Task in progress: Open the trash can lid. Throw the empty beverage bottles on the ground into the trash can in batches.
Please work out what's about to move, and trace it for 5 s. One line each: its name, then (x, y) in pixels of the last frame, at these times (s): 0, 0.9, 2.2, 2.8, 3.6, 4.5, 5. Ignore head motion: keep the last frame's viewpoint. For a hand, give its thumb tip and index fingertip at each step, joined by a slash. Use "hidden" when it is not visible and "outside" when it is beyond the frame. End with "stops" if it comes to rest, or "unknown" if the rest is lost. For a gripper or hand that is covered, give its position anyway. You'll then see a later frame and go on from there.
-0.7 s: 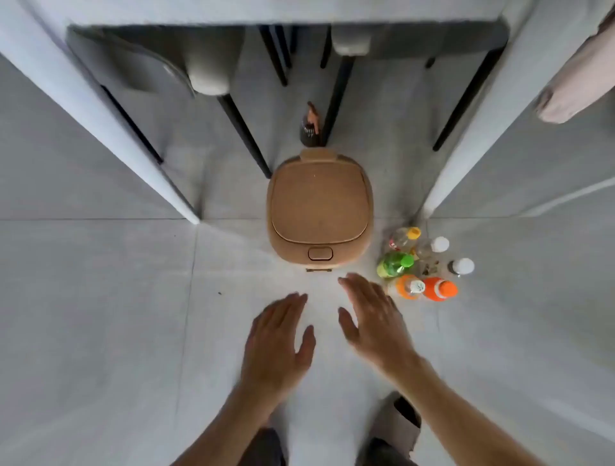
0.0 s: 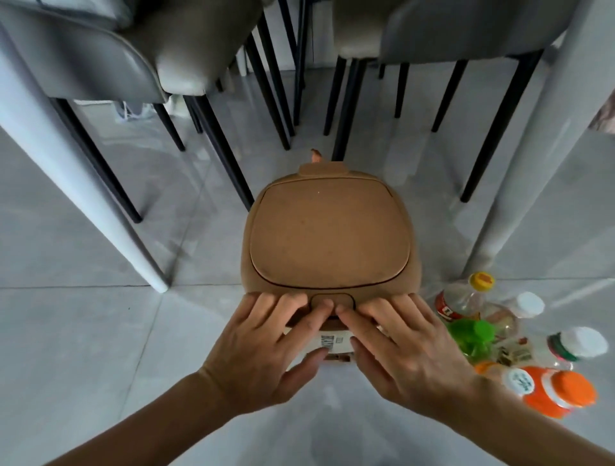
green plastic bottle: (468, 341) (468, 341) (310, 240) (307, 255) (305, 240) stops
orange-label bottle with printed white cap: (498, 378) (498, 378) (356, 228) (349, 238) (355, 228) stops
cola bottle with yellow cap: (459, 300) (459, 300) (459, 300) (459, 300) hidden (301, 191) (300, 256)
clear bottle with white cap and pale label: (502, 318) (502, 318) (502, 318) (502, 318) (502, 318) (363, 232) (363, 256)
left hand: (324, 346)/(322, 298) (474, 350)/(504, 314) (310, 229)/(321, 202) (290, 222)/(296, 217) (475, 302)/(495, 285) (318, 94)/(306, 64) (303, 232)/(310, 212)
right hand: (354, 335)/(344, 304) (503, 397)/(505, 373) (355, 212)/(348, 191) (366, 211)/(356, 214) (520, 318)/(508, 281) (368, 196)/(376, 163) (357, 242)/(357, 222)

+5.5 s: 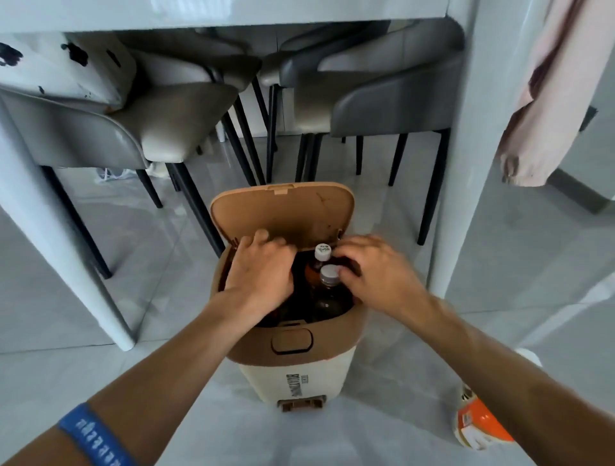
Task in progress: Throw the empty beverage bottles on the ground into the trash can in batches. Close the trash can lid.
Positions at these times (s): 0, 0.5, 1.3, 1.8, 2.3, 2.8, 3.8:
brown trash can lid: (283, 213) (283, 213) (283, 213) (283, 213) (283, 213) (283, 213) (285, 272)
orange and white bottle with orange cap: (482, 423) (499, 416) (361, 214) (252, 286) (256, 316) (244, 324) hidden
clear bottle with green neck band: (471, 390) (471, 390) (441, 217) (312, 282) (303, 304) (312, 312) hidden
left hand: (288, 266)/(295, 255) (533, 427)/(525, 386) (397, 129)/(390, 120) (261, 256)/(268, 227) (260, 323)/(264, 313) (220, 239)/(212, 262) (269, 357)/(262, 322)
right hand: (338, 269)/(331, 256) (508, 352)/(506, 325) (472, 167)/(489, 127) (304, 251)/(317, 227) (297, 311)/(307, 292) (319, 264)/(318, 262) (292, 352)/(305, 317)

